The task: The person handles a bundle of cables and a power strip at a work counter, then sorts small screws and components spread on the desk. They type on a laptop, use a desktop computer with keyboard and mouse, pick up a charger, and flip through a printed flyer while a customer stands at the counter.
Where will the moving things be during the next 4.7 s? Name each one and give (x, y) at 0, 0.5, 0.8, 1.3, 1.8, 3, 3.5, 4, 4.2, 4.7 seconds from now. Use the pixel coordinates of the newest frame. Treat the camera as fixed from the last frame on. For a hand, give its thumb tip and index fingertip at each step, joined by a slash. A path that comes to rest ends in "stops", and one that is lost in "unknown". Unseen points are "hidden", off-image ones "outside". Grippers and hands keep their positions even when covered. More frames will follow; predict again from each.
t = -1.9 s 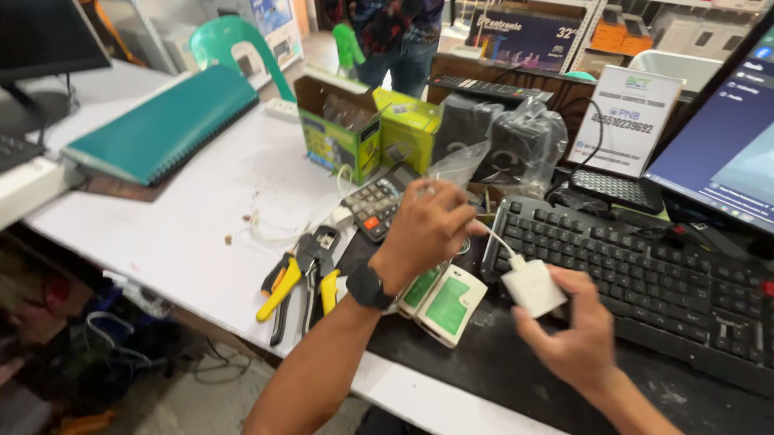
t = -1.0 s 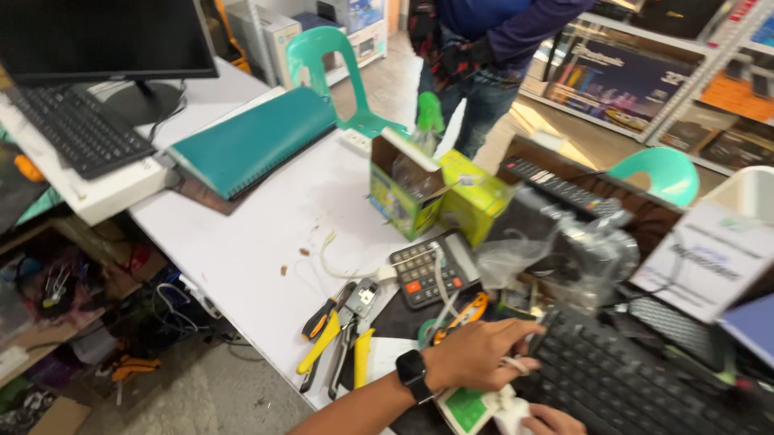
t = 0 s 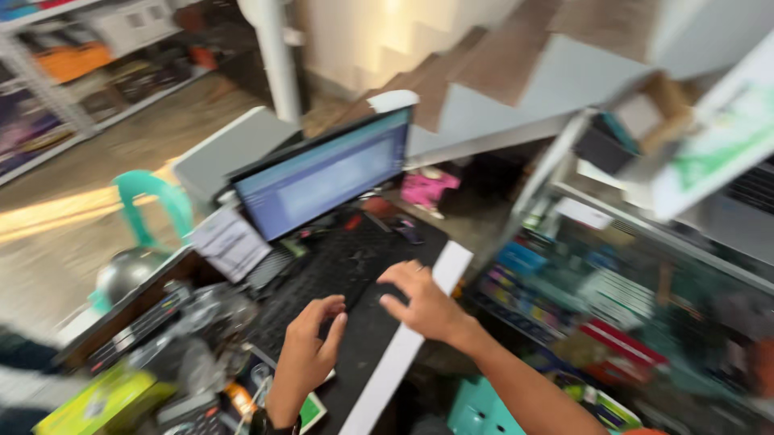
green and white Vendo flyer in acrylic stand: (720, 130) (720, 130) (720, 130) (773, 138) (729, 156) outside outside outside outside outside
left hand: (345, 317)/(343, 301) (526, 274)/(532, 251) (597, 224)/(606, 200) (628, 166)/(635, 141) (544, 144)/(536, 112) outside outside outside outside outside
right hand: (388, 302)/(387, 283) (642, 231)/(675, 218) (723, 181)/outside outside outside (97, 433)/(79, 425) outside outside (89, 432)/outside outside

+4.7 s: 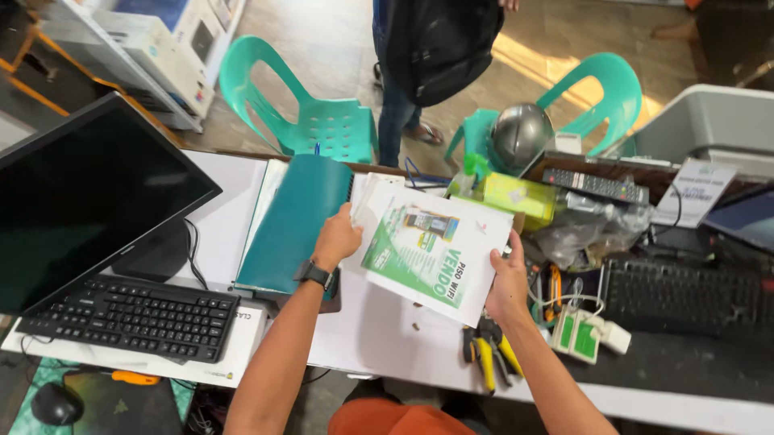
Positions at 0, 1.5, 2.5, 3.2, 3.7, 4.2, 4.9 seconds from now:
green and white Vendo flyer in acrylic stand: (429, 250) (422, 280) (427, 275) (420, 244) (416, 250) (434, 254) (528, 227)
left hand: (362, 229)/(350, 204) (356, 274)/(366, 255) (377, 272)/(382, 234) (372, 226)/(368, 188) (369, 229)/(367, 194) (412, 229)/(413, 216) (478, 183)/(484, 184)
right hand: (492, 253)/(505, 229) (482, 304)/(504, 284) (486, 275)/(488, 262) (476, 260)/(480, 245) (457, 260)/(471, 224) (459, 253)/(463, 237) (597, 288)/(579, 275)

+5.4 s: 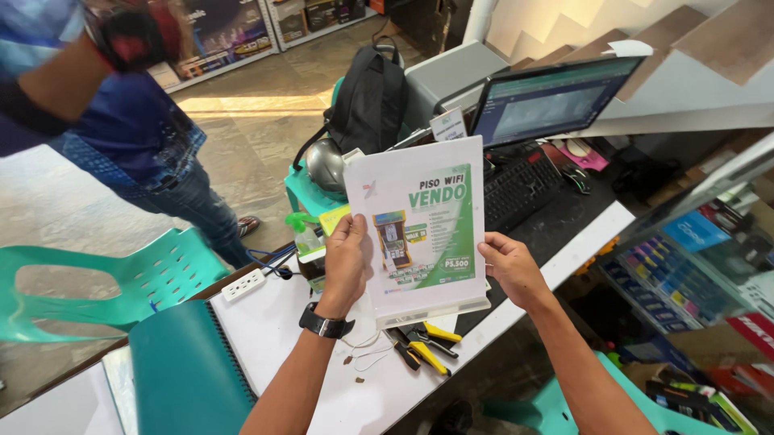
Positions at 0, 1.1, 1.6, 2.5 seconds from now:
green and white Vendo flyer in acrylic stand: (417, 230) (284, 346) (279, 353) (303, 335)
left hand: (356, 215)/(369, 214) (192, 353)/(199, 349) (201, 374)/(217, 373) (281, 317)/(280, 311)
right hand: (481, 244)/(468, 240) (330, 327)/(326, 327) (314, 325)/(312, 322) (323, 324)/(317, 311)

